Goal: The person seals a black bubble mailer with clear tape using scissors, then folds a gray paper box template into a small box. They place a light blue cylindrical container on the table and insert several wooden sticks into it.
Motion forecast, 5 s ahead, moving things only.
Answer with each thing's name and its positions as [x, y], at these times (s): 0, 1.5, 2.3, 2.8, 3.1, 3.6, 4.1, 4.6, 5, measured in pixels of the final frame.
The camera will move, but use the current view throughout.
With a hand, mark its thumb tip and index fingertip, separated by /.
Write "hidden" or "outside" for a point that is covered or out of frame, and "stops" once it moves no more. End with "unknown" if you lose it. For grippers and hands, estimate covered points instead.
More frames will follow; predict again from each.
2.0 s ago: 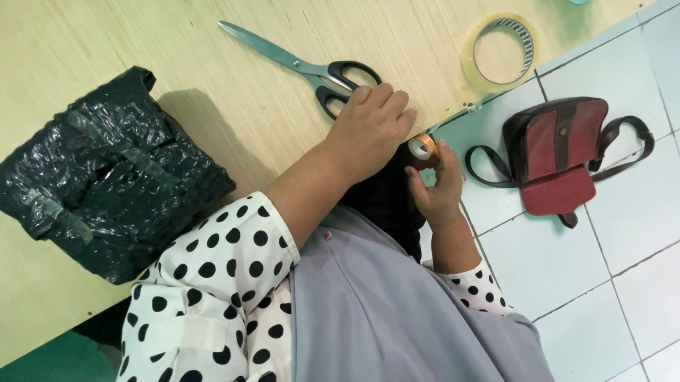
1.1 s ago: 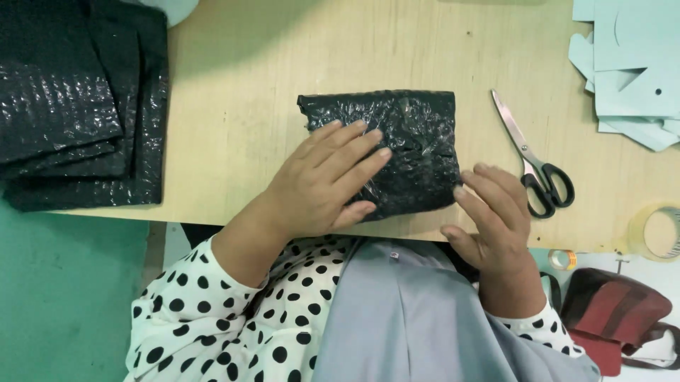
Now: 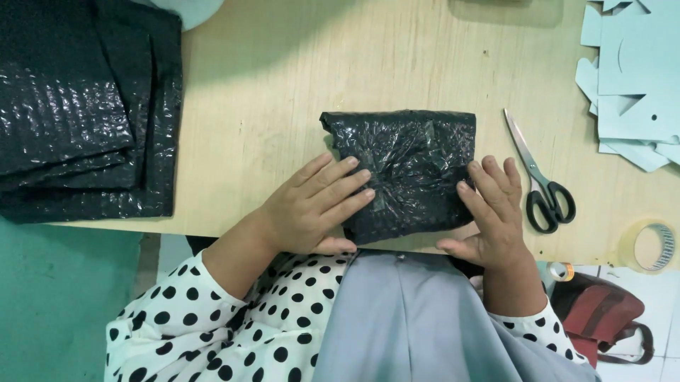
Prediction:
black bubble-wrap parcel: [402, 173] [433, 193] [397, 107] [398, 108] [393, 109] [359, 18] outside outside outside
left hand: [357, 258]/[377, 193] [376, 229]/[384, 157] [364, 85]/[354, 29] [354, 87]/[348, 32] [349, 166]/[326, 107] [332, 80]/[294, 38] [267, 33]/[263, 6] [310, 67]/[308, 27] [381, 159]/[381, 118]
right hand: [431, 247]/[455, 185] [481, 202]/[514, 149] [467, 98]/[450, 42] [459, 99]/[451, 43] [467, 144]/[470, 100] [383, 71]/[407, 22] [355, 25]/outside [370, 30]/outside [416, 170]/[416, 141]

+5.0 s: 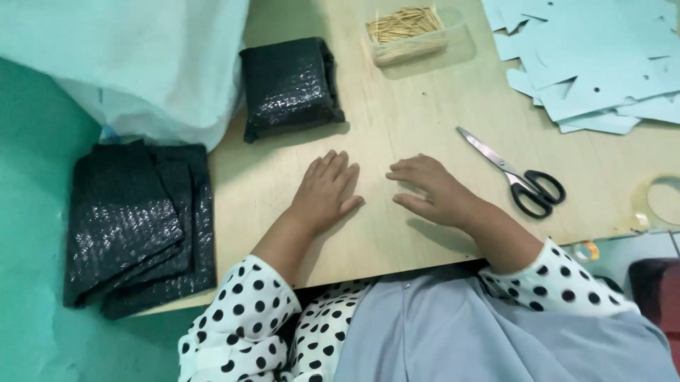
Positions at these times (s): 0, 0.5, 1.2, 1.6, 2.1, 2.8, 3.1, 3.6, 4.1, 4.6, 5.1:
black-handled scissors: [511, 174] [508, 164] [481, 72] [481, 80] stops
left hand: [362, 197]/[356, 167] [430, 219]/[432, 189] [421, 221]/[425, 194] [422, 222]/[428, 192] [308, 243]/[302, 220] [302, 250]/[296, 232] [302, 251]/[296, 232] [302, 251]/[297, 233] [383, 233]/[385, 209] [461, 177]/[467, 159] [457, 177]/[464, 161]
right hand: [393, 197]/[387, 175] [510, 198]/[515, 174] [460, 101]/[480, 74] [413, 160]/[417, 137] [419, 161]/[415, 137] [415, 158]/[417, 138] [414, 160]/[415, 141] [416, 159]/[416, 141] [444, 141]/[446, 126] [536, 113]/[566, 82] [550, 103]/[553, 97]

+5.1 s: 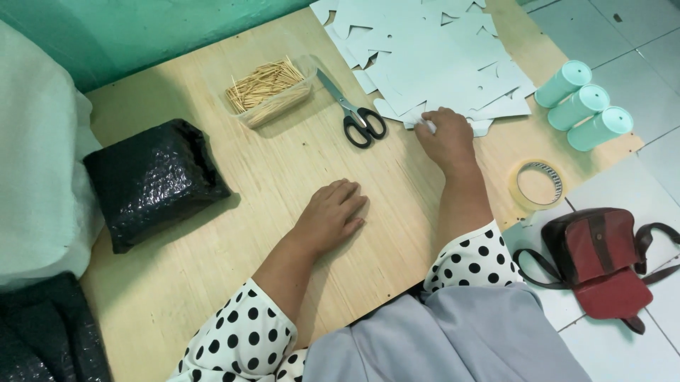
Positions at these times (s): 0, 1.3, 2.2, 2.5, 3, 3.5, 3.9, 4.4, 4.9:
gray paper box template: [425, 55] [431, 66] [438, 193] [411, 161] [339, 222] [322, 250] [342, 237] [331, 243] [322, 241]
left hand: [361, 218]/[364, 199] [394, 85]/[375, 55] [323, 176]/[322, 168] [270, 195]/[275, 191] [235, 220]/[240, 215] [284, 329]/[283, 309] [300, 333]/[287, 315] [341, 329]/[332, 291] [317, 328]/[304, 285]
right hand: [422, 124]/[425, 117] [441, 115]/[434, 92] [543, 258]/[551, 239] [512, 260]/[526, 246] [426, 282]/[431, 240] [456, 262]/[487, 228] [384, 318]/[373, 281] [372, 332]/[360, 300] [401, 258]/[406, 228]

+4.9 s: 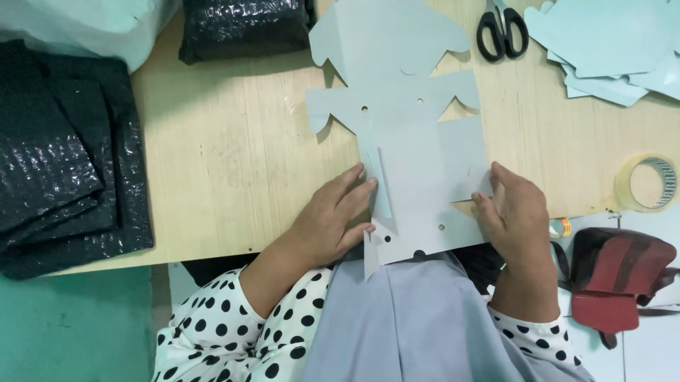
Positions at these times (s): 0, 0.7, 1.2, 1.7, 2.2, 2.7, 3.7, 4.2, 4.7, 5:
gray paper box template: [404, 143] [401, 137] [396, 142] [402, 146] [404, 141] [415, 138] [411, 139] [418, 138] [408, 148] [409, 153]
left hand: [373, 225]/[376, 179] [373, 224]/[380, 182] [366, 214]/[373, 180] [316, 165]/[327, 142] [328, 87]/[334, 80] [365, 94]/[372, 86] [385, 117]/[387, 116] [379, 140]/[382, 139] [369, 129]/[394, 134] [370, 129]/[393, 137]
right hand: [477, 194]/[496, 167] [460, 189]/[467, 162] [436, 196]/[430, 173] [436, 224]/[440, 210] [396, 193]/[398, 162] [410, 188]/[415, 156] [407, 184]/[407, 155] [405, 184]/[406, 157] [379, 232]/[393, 195] [367, 261]/[377, 249]

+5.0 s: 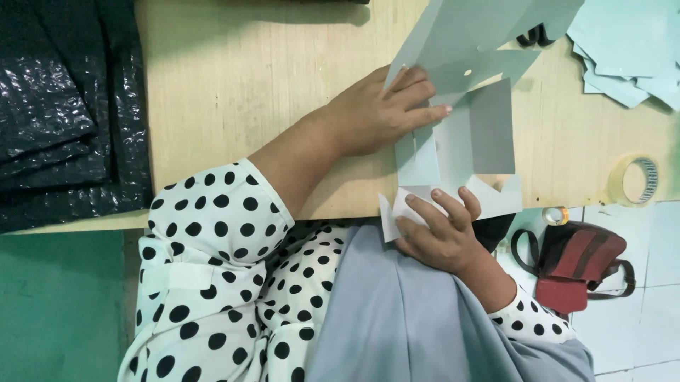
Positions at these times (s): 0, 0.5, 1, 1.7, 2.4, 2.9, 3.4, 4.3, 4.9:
gray paper box template: [457, 127] [456, 123] [459, 121] [459, 112] [437, 123] [430, 131] [422, 117] [408, 120] [412, 123]
left hand: [416, 97]/[444, 108] [410, 107]/[435, 117] [426, 124]/[413, 128] [430, 131]/[421, 133] [369, 116]/[410, 128] [406, 196]/[420, 165] [440, 157]/[467, 148] [424, 160]/[423, 164] [429, 171]/[423, 173]
right hand: [396, 237]/[405, 225] [448, 184]/[456, 200] [452, 178]/[458, 193] [439, 157]/[439, 156] [494, 215]/[518, 195] [493, 190]/[489, 191] [476, 204]/[467, 207] [461, 203]/[452, 213] [455, 220]/[446, 224]

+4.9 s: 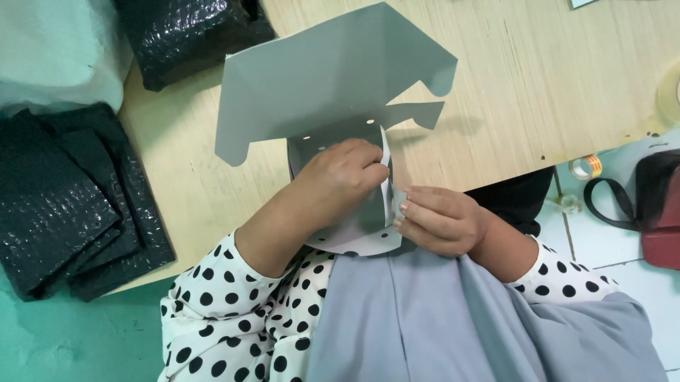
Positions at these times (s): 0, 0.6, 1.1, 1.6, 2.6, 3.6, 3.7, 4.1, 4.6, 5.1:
gray paper box template: [338, 136] [337, 137] [336, 141] [341, 137] [337, 139] [337, 139] [335, 139] [338, 148] [332, 155] [329, 157]
left hand: [378, 173]/[372, 177] [379, 179]/[373, 182] [395, 183]/[404, 178] [387, 182]/[376, 188] [389, 179]/[376, 186] [378, 177]/[370, 185] [378, 177]/[370, 185] [378, 181]/[379, 180] [270, 223]/[217, 192] [229, 210]/[228, 180]
right hand: [405, 220]/[399, 225] [416, 191]/[413, 183] [418, 138]/[411, 137] [408, 141]/[404, 135] [393, 169]/[391, 158] [390, 169]/[386, 163] [396, 167]/[393, 164] [400, 178]/[397, 177] [388, 220]/[385, 171] [452, 207]/[449, 173]

